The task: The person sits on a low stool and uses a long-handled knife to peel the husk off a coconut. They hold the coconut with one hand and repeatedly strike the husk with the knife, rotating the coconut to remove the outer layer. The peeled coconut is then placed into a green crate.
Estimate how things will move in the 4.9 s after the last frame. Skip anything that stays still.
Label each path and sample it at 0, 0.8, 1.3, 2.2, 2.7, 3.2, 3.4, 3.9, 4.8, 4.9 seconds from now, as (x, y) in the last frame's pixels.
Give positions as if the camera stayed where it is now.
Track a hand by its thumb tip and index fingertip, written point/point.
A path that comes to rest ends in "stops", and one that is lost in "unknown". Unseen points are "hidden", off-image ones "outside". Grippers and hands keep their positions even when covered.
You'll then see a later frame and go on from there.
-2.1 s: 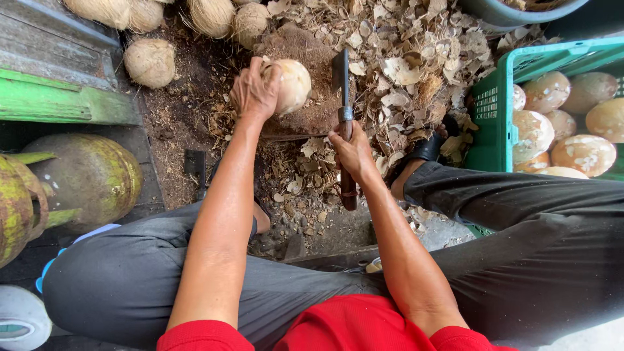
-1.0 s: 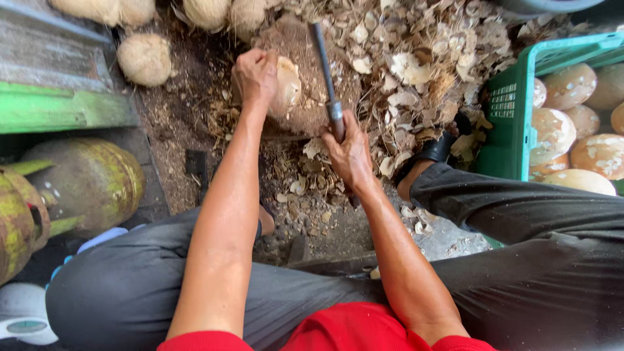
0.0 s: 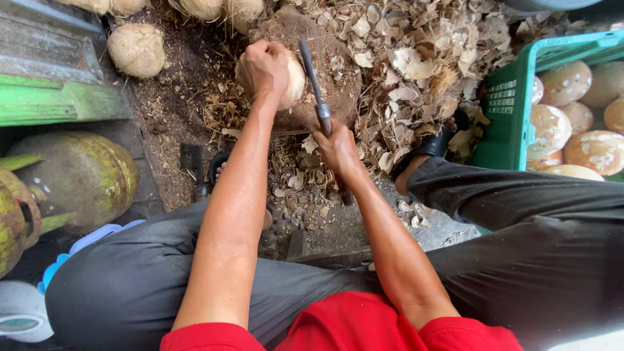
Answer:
pale partly peeled coconut: (276, 78) (272, 75) (276, 77) (272, 81) (271, 86) (262, 90) (258, 95) (265, 87) stops
long knife with wooden handle: (323, 115) (326, 102) (321, 114) (332, 111) (327, 113) (317, 132) (318, 119) (328, 120) stops
left hand: (273, 39)/(278, 52) (261, 34)/(261, 59) (273, 39)/(269, 60) (260, 44)/(260, 60) (265, 54)/(258, 66) (255, 68)/(235, 72) (252, 70)/(240, 83) (294, 105)/(264, 55) (274, 61)/(257, 53) (261, 44)/(258, 55)
right hand: (312, 130)/(320, 143) (314, 119)/(325, 131) (323, 128)/(322, 137) (320, 125)/(323, 134) (318, 130)/(319, 130) (311, 150)/(314, 153) (311, 137)/(316, 145) (317, 134)/(319, 140) (320, 135)/(328, 139) (321, 133)/(330, 139)

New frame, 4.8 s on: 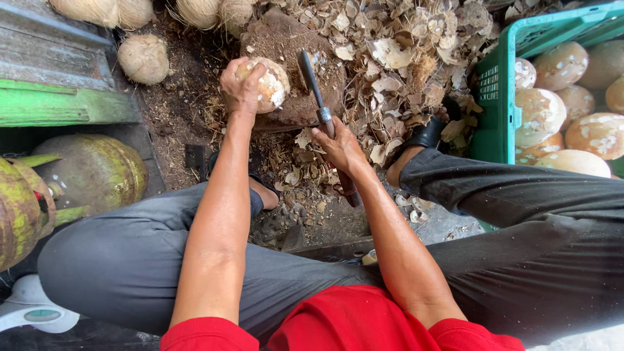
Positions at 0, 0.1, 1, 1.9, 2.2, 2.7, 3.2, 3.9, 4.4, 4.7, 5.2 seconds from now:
pale partly peeled coconut: (262, 85) (263, 85) (280, 81) (281, 83) (279, 82) (282, 78) (282, 80) (284, 81) (279, 82) (280, 80) (287, 77)
long knife with wooden handle: (326, 120) (326, 118) (327, 113) (323, 109) (327, 110) (344, 106) (342, 95) (338, 102) (327, 115) (345, 99) (330, 105)
left hand: (267, 62)/(252, 56) (254, 47)/(253, 58) (278, 48)/(273, 59) (274, 53)/(267, 62) (266, 51)/(269, 67) (271, 42)/(271, 62) (270, 46)/(271, 67) (277, 47)/(275, 58) (271, 44)/(267, 53) (259, 40)/(271, 60) (272, 42)/(278, 64)
right hand: (315, 132)/(324, 136) (315, 129)/(326, 136) (313, 124)/(324, 138) (310, 122)/(322, 137) (318, 138)/(331, 126) (334, 128)/(338, 137) (326, 118)/(331, 127) (325, 121)/(330, 130) (312, 133)/(321, 145) (336, 125)/(339, 135) (321, 123)/(330, 137)

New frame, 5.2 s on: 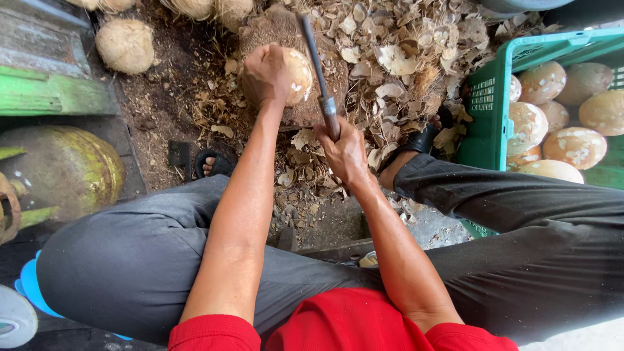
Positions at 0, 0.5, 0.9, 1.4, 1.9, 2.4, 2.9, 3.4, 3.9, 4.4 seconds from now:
long knife with wooden handle: (328, 107) (328, 109) (350, 98) (337, 102) (328, 109) (328, 107) (328, 108) (335, 102) (332, 104) (329, 109)
left hand: (270, 38)/(275, 62) (276, 23)/(273, 37) (292, 27)/(287, 36) (278, 31)/(283, 49) (280, 22)/(284, 49) (279, 29)/(285, 55) (283, 26)/(286, 54) (283, 26)/(286, 56) (283, 30)/(285, 53) (285, 25)/(285, 47)
right hand: (317, 125)/(326, 139) (316, 128)/(325, 139) (332, 116)/(337, 128) (325, 118)/(332, 132) (328, 132)/(330, 140) (324, 126)/(329, 139) (320, 125)/(325, 138) (320, 120)/(333, 137) (323, 128)/(325, 139) (319, 124)/(330, 141)

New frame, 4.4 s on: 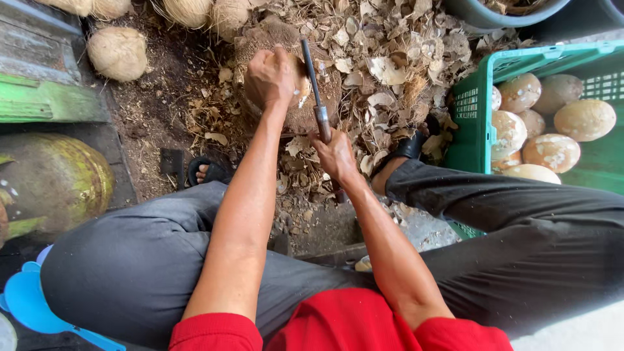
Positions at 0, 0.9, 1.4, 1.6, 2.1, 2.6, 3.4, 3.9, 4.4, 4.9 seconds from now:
pale partly peeled coconut: (282, 81) (273, 84) (273, 86) (276, 88) (275, 86) (275, 87) (272, 87) (270, 86) (269, 88) (274, 85)
long knife with wooden handle: (322, 117) (334, 115) (321, 122) (336, 103) (329, 106) (338, 102) (314, 117) (316, 124) (312, 128) (316, 113)
left hand: (279, 36)/(278, 57) (257, 47)/(240, 54) (268, 51)/(271, 64) (267, 49)/(266, 60) (267, 50)/(267, 64) (269, 46)/(268, 63) (265, 49)/(264, 62) (268, 47)/(265, 59) (257, 50)/(252, 63) (268, 46)/(270, 72)
right hand: (312, 132)/(322, 147) (322, 135)/(329, 147) (309, 139)/(317, 151) (317, 125)/(325, 142) (313, 128)/(322, 142) (320, 126)/(324, 139) (301, 136)/(311, 151) (303, 142)/(313, 155) (299, 149)/(302, 158) (310, 135)/(311, 143)

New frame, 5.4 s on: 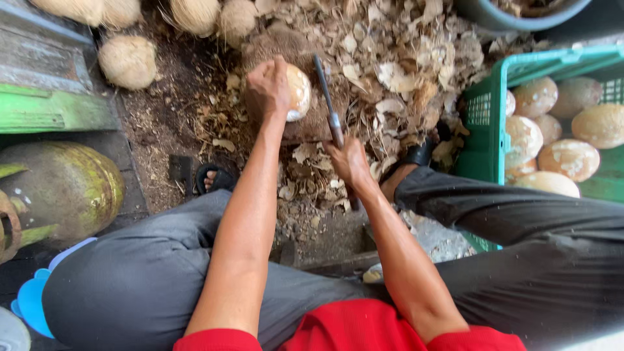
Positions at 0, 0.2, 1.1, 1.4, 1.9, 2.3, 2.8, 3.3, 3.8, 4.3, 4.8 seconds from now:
long knife with wooden handle: (334, 125) (331, 114) (320, 121) (330, 114) (327, 117) (330, 130) (327, 120) (326, 112) (334, 106) (338, 108) (336, 113)
left hand: (277, 44)/(283, 62) (277, 51)/(281, 76) (273, 47)/(278, 73) (274, 48)/(279, 76) (272, 51)/(278, 74) (277, 49)/(282, 77) (275, 55)/(279, 81) (272, 54)/(278, 82) (277, 51)/(280, 76) (282, 57)/(283, 80) (281, 56)/(281, 76)
right hand: (326, 143)/(328, 148) (321, 138)/(331, 152) (313, 137)/(316, 149) (318, 131)/(328, 147) (320, 146)/(322, 153) (323, 151)/(329, 163) (318, 140)/(322, 152) (315, 132)/(324, 148) (319, 132)/(328, 144) (324, 134)/(334, 149) (321, 137)/(329, 151)

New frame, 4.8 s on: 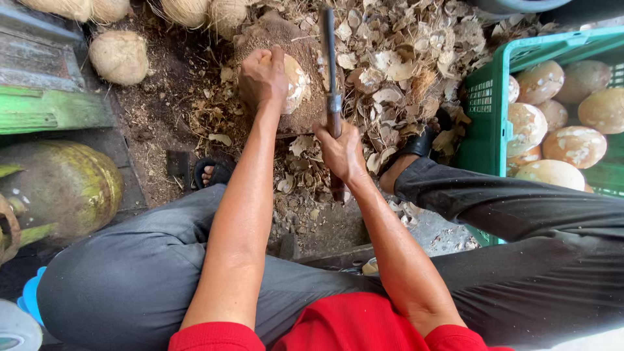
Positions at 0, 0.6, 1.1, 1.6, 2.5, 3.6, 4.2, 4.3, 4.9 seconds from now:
long knife with wooden handle: (333, 104) (327, 112) (331, 114) (326, 109) (327, 115) (339, 106) (324, 119) (334, 106) (328, 112)
left hand: (276, 46)/(276, 67) (297, 53)/(270, 51) (253, 50)/(263, 67) (257, 51)/(267, 69) (273, 46)/(275, 64) (273, 46)/(272, 68) (274, 49)/(271, 66) stops
right hand: (318, 129)/(327, 143) (312, 129)/(322, 132) (319, 134)/(328, 135) (315, 125)/(323, 131) (319, 133)/(328, 148) (319, 120)/(321, 131) (312, 138)/(314, 139) (319, 129)/(329, 144) (316, 138)/(326, 148)

